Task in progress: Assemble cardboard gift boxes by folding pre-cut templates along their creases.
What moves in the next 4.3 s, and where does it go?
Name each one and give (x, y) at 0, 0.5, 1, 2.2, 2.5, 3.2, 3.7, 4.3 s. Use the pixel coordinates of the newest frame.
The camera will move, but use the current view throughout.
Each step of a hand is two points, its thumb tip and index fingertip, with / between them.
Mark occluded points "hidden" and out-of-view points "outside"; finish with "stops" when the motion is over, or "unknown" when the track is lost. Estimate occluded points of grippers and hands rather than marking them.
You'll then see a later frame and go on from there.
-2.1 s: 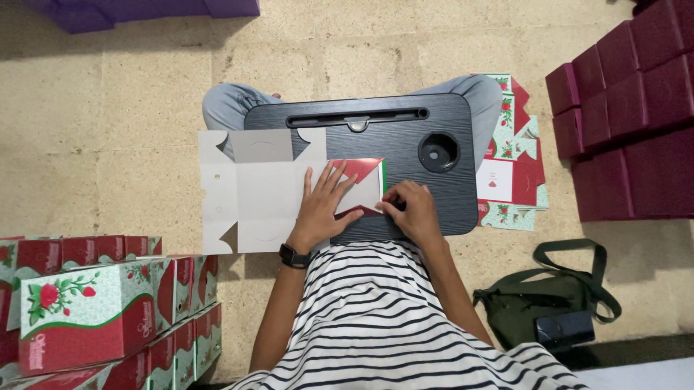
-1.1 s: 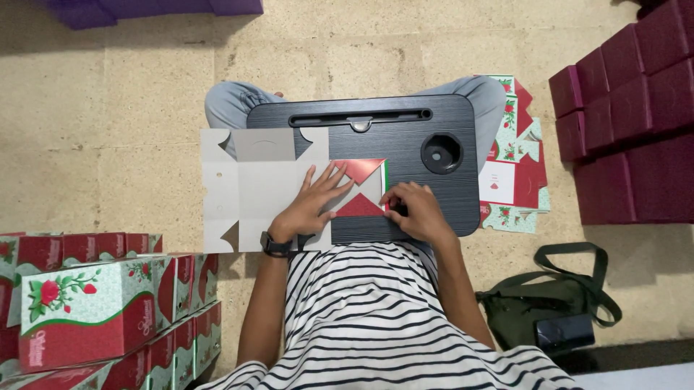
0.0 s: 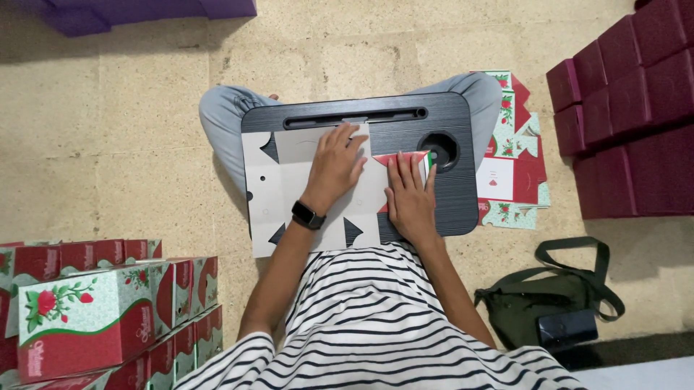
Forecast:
left hand: (364, 160)/(367, 138) (358, 150)/(361, 122) (373, 190)/(364, 179) (367, 189)/(363, 159) (362, 191)/(360, 161) (319, 167)/(311, 151) (315, 156)/(305, 124) (335, 200)/(323, 177)

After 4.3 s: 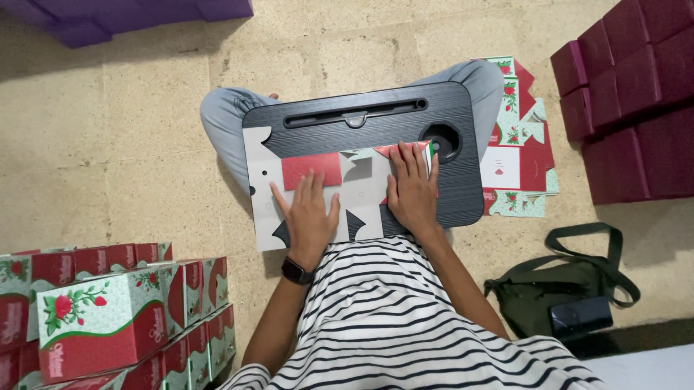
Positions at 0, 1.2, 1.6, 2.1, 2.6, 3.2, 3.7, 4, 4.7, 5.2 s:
left hand: (337, 196)/(324, 173) (326, 184)/(315, 161) (322, 183)/(315, 161) (323, 181)/(313, 160) (324, 181)/(312, 161) (322, 184)/(310, 163) (327, 189)/(315, 166) (326, 186)/(313, 164) (324, 187)/(312, 165) (344, 194)/(335, 168)

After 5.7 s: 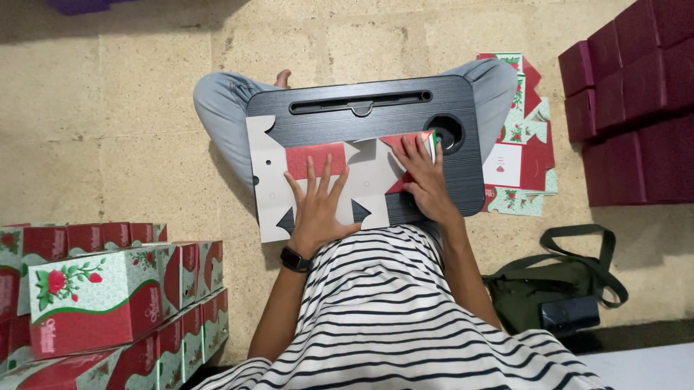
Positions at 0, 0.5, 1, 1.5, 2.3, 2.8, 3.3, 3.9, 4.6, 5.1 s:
red and green floral gift box template: (347, 171) (344, 169) (345, 169) (352, 166) (378, 160) stops
left hand: (363, 226)/(348, 168) (366, 189)/(344, 171) (356, 188)/(345, 168) (323, 235)/(332, 195) (350, 191)/(342, 189) (334, 180)/(322, 154) (356, 182)/(340, 167) (351, 184)/(343, 166) (345, 184)/(339, 169) (344, 181)/(342, 170)
right hand: (404, 185)/(392, 148) (370, 193)/(388, 150) (376, 190)/(392, 150) (385, 188)/(383, 167) (407, 182)/(422, 186) (395, 164)/(393, 164) (368, 181)/(388, 163) (381, 169)/(391, 166) (276, 261)/(274, 238) (283, 248)/(275, 238)

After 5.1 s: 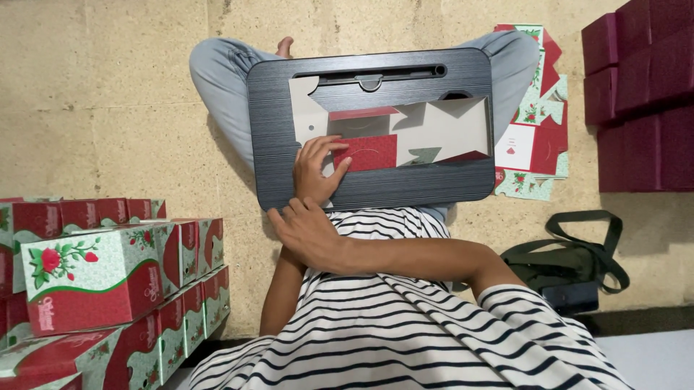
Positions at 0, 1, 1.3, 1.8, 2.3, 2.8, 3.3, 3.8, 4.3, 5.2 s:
left hand: (351, 160)/(349, 148) (353, 160)/(347, 147) (347, 156)/(347, 148) (348, 164)/(352, 151) (368, 162)/(351, 148) (308, 212)/(328, 176) (326, 215)/(326, 175) (314, 173)/(315, 167) (319, 164)/(289, 133) (311, 160)/(274, 120)
right hand: (286, 228)/(278, 219) (305, 203)/(298, 192) (359, 188)/(360, 184) (390, 156)/(413, 140) (372, 165)/(411, 138) (397, 168)/(408, 145) (379, 166)/(374, 149) (340, 173)/(331, 162) (327, 173)/(328, 156) (316, 171)/(328, 158)

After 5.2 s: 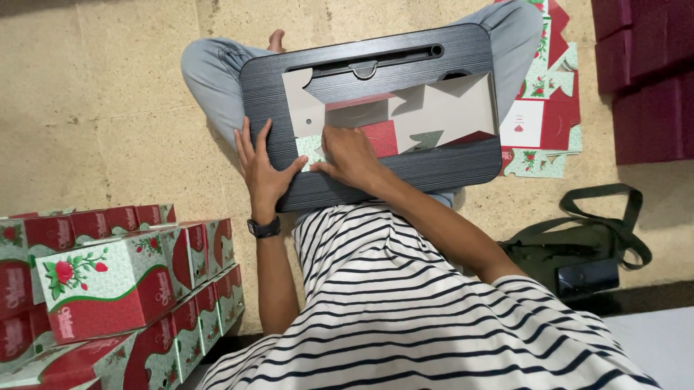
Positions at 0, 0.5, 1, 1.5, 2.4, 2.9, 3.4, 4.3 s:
left hand: (310, 157)/(269, 119) (312, 161)/(274, 111) (309, 142)/(288, 90) (289, 139)/(305, 135) (310, 139)/(313, 107) (319, 133)/(288, 101) (319, 162)/(303, 153) (317, 159)/(301, 155)
right hand: (316, 168)/(326, 153) (334, 165)/(329, 152) (334, 166)/(326, 161) (336, 167)/(323, 164) (338, 166)/(333, 168) (337, 163)/(338, 153) (349, 157)/(345, 150) (339, 154)/(339, 122)

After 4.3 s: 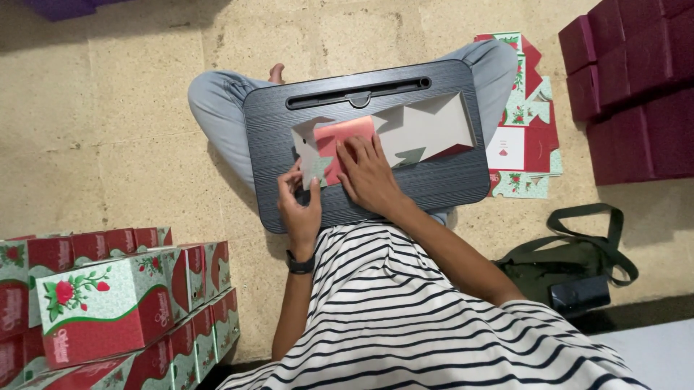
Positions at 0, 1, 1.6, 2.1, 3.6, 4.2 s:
red and green floral gift box template: (383, 141) (392, 138) (311, 162) (330, 192) (315, 182) (313, 187)
left hand: (317, 179)/(302, 175) (349, 197)/(340, 150) (267, 205)/(261, 186) (337, 211)/(327, 191) (334, 198)/(338, 197) (348, 202)/(351, 202)
right hand: (337, 174)/(337, 145) (324, 193)/(334, 145) (388, 196)/(378, 198) (407, 178)/(420, 170) (403, 198)/(404, 198) (377, 194)/(375, 192)

